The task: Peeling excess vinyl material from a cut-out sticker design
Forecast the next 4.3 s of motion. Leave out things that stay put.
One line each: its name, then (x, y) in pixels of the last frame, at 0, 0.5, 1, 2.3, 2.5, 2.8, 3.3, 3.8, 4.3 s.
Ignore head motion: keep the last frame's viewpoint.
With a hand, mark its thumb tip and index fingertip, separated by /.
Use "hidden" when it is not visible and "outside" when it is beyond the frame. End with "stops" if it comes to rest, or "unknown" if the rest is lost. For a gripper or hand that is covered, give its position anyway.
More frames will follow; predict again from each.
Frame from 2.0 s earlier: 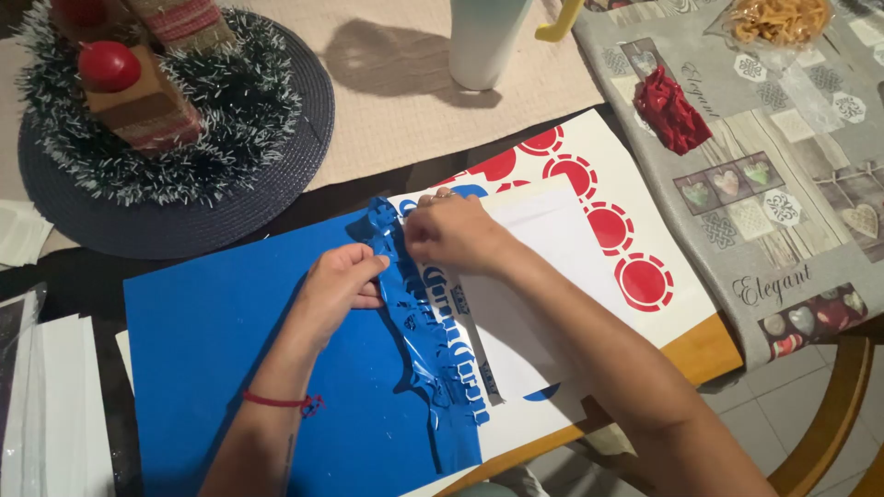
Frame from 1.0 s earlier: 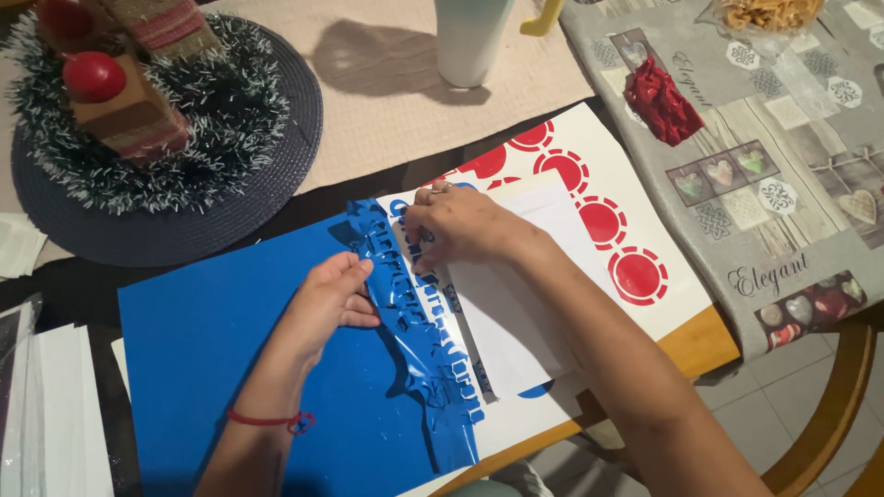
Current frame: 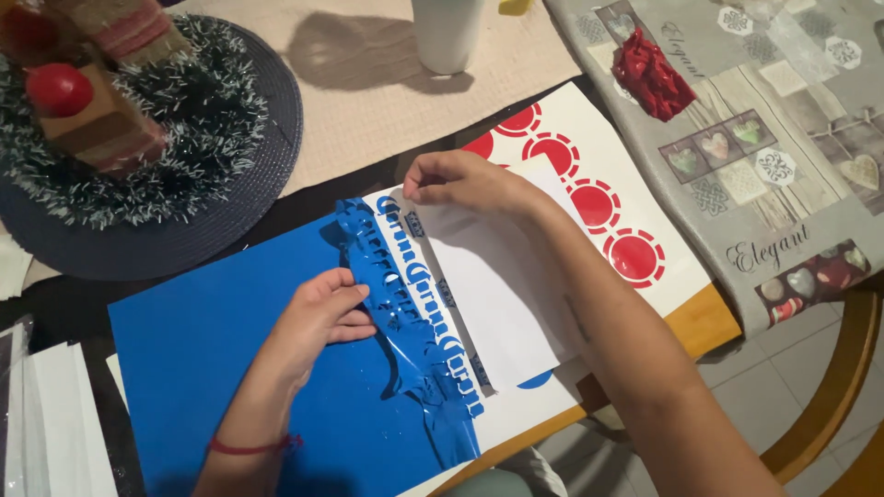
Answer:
left hand: (371, 286)/(372, 289) (367, 290)/(371, 285) (361, 291)/(366, 281) (394, 302)/(390, 305) (387, 301)/(386, 306) (377, 304)/(383, 309) (383, 314)/(387, 312) (381, 314)/(384, 314) (388, 318)/(384, 312)
right hand: (410, 198)/(408, 197) (410, 258)/(406, 229) (400, 262)/(406, 227) (332, 176)/(353, 185) (325, 195)/(352, 204) (373, 201)/(351, 208) (351, 209)/(346, 222) (354, 209)/(351, 222) (358, 244)/(346, 249)

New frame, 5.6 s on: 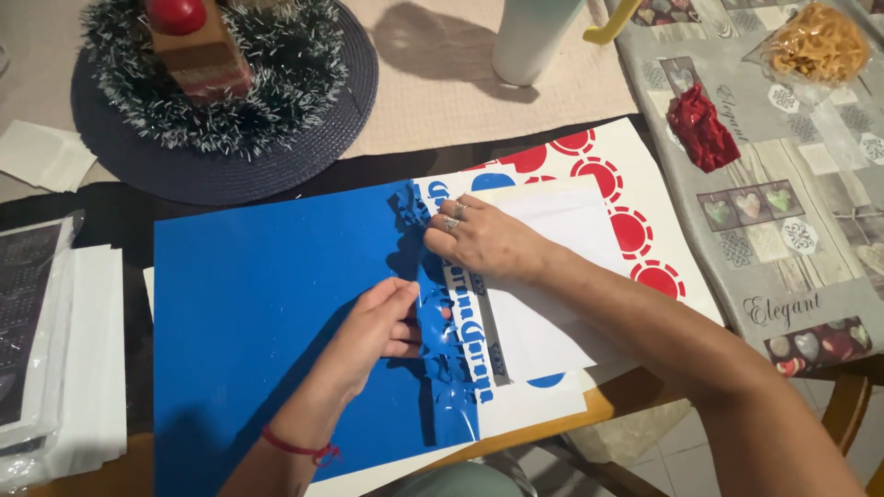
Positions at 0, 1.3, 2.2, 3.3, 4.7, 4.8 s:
blue excess vinyl strip: (434, 306) (438, 307) (436, 306) (414, 306) (391, 314) (390, 315)
left hand: (417, 285)/(427, 298) (440, 338)/(446, 345) (438, 360)/(424, 337) (390, 354)/(379, 332) (388, 351)/(393, 354) (388, 350)/(390, 356)
right hand: (436, 247)/(439, 243) (439, 275)/(417, 265) (479, 402)/(476, 332) (481, 398)/(468, 343) (369, 181)/(376, 187) (358, 183)/(367, 187)

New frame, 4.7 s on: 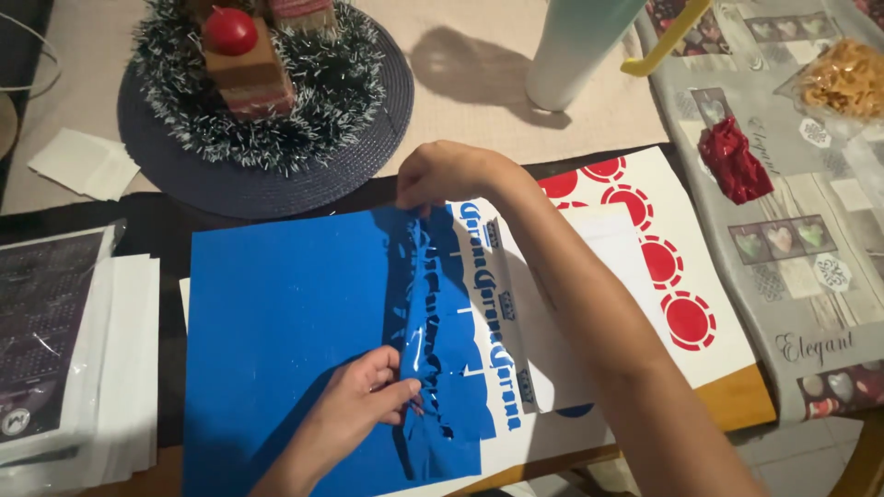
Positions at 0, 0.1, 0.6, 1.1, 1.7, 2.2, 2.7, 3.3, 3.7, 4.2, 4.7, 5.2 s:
left hand: (417, 376)/(421, 379) (418, 375)/(419, 380) (407, 367)/(404, 386) (412, 367)/(412, 385) (409, 368)/(391, 319) (409, 365)/(394, 318) (407, 367)/(399, 324) (413, 367)/(390, 322) (419, 374)/(387, 329) (447, 450)/(419, 427) (440, 436)/(433, 416) (453, 445)/(441, 415)
right hand: (405, 204)/(410, 210) (394, 205)/(401, 209) (373, 214)/(376, 213) (377, 209)/(380, 214) (412, 205)/(389, 201) (424, 199)/(413, 209) (424, 205)/(396, 214) (433, 197)/(408, 210) (410, 318)/(394, 318) (415, 322)/(407, 319) (425, 315)/(415, 315) (448, 314)/(421, 317)

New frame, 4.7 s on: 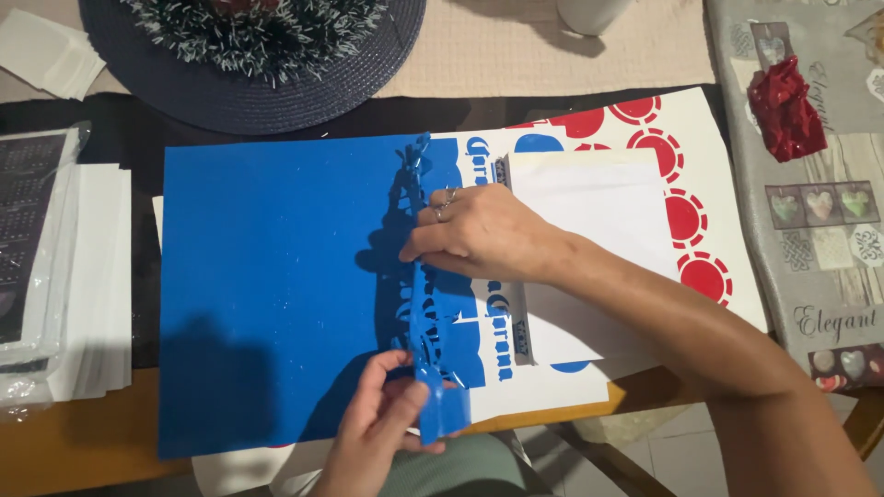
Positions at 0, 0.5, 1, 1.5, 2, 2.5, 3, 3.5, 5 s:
blue excess vinyl strip: (420, 287) (428, 283) (431, 283) (427, 280) (423, 273) (420, 273) (425, 271) (424, 268) (417, 270)
left hand: (424, 380)/(419, 360) (438, 389)/(428, 359) (445, 375)/(420, 362) (435, 316)/(417, 330) (424, 307)/(425, 309) (420, 311)/(421, 309) (423, 303)/(432, 298) (418, 298)/(428, 294) (406, 302)/(422, 299)
right hand: (417, 254)/(406, 253) (442, 254)/(412, 256) (434, 267)/(422, 264) (436, 263)/(416, 256) (491, 325)/(473, 261) (489, 350)/(471, 305) (493, 354)/(469, 315) (492, 356)/(468, 315) (484, 336)/(451, 302)

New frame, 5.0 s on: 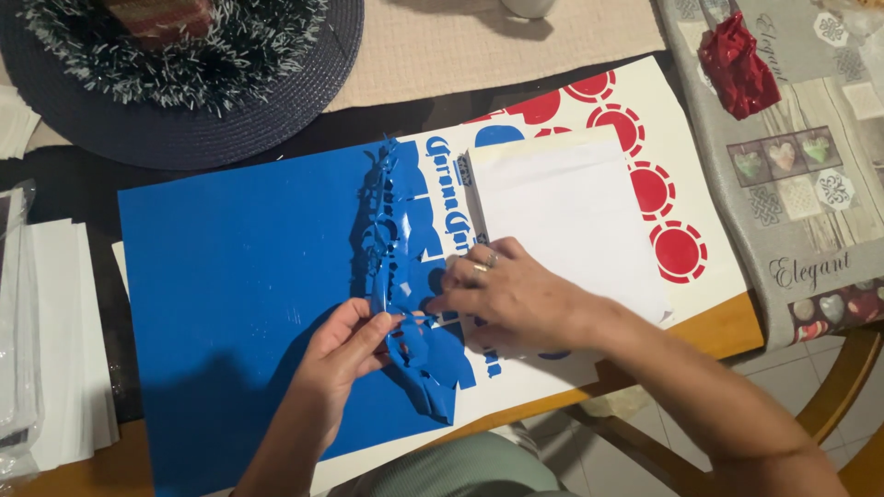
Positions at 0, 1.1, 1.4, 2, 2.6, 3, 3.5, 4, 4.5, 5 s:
left hand: (384, 315)/(401, 308) (379, 316)/(395, 306) (393, 323)/(395, 314) (404, 355)/(386, 308) (397, 357)/(375, 314) (393, 354)/(371, 310) (388, 349)/(370, 306) (380, 345)/(369, 303) (381, 352)/(367, 301) (367, 334)/(361, 289)
right hand: (468, 335)/(430, 306) (429, 305)/(432, 304) (426, 307)/(428, 305) (498, 420)/(466, 387) (498, 429)/(461, 388) (500, 427)/(462, 390) (501, 424)/(464, 392) (497, 423)/(466, 393) (484, 383)/(459, 354) (489, 399)/(460, 377)

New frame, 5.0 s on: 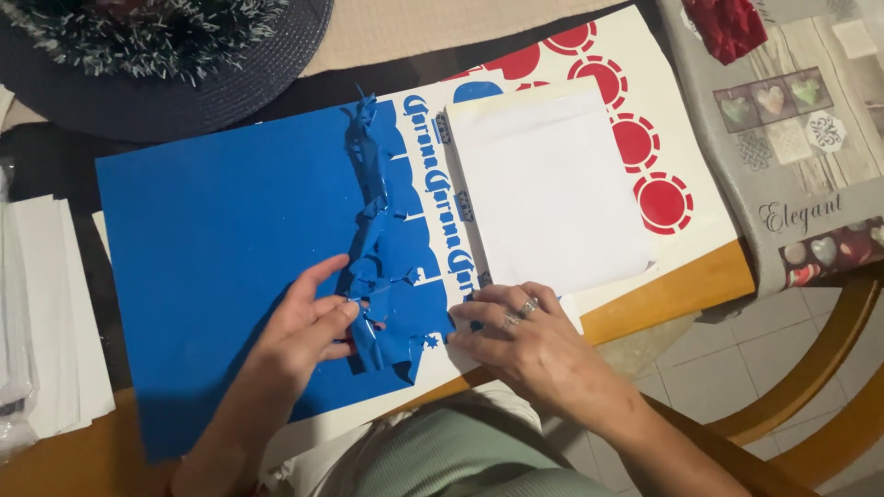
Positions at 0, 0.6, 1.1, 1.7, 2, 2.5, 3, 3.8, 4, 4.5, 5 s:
blue excess vinyl strip: (373, 240) (376, 252) (386, 255) (412, 257) (411, 257) (412, 258) (412, 258) (415, 259) (409, 261) (387, 251) (383, 252)
left hand: (353, 299)/(347, 258) (385, 352)/(387, 322) (409, 368)/(386, 316) (384, 340)/(389, 302) (381, 341)/(386, 303) (375, 336)/(378, 303) (371, 328)/(377, 300) (372, 333)/(372, 296) (361, 335)/(370, 301) (352, 360)/(362, 338) (384, 296)/(393, 285)
right hand: (482, 362)/(451, 341) (450, 409)/(423, 372) (451, 401)/(415, 372) (446, 402)/(419, 383) (448, 399)/(418, 383) (447, 399)/(419, 382) (454, 391)/(446, 356) (459, 366)/(444, 336) (458, 368)/(443, 339) (406, 377)/(390, 325) (385, 384)/(368, 338)

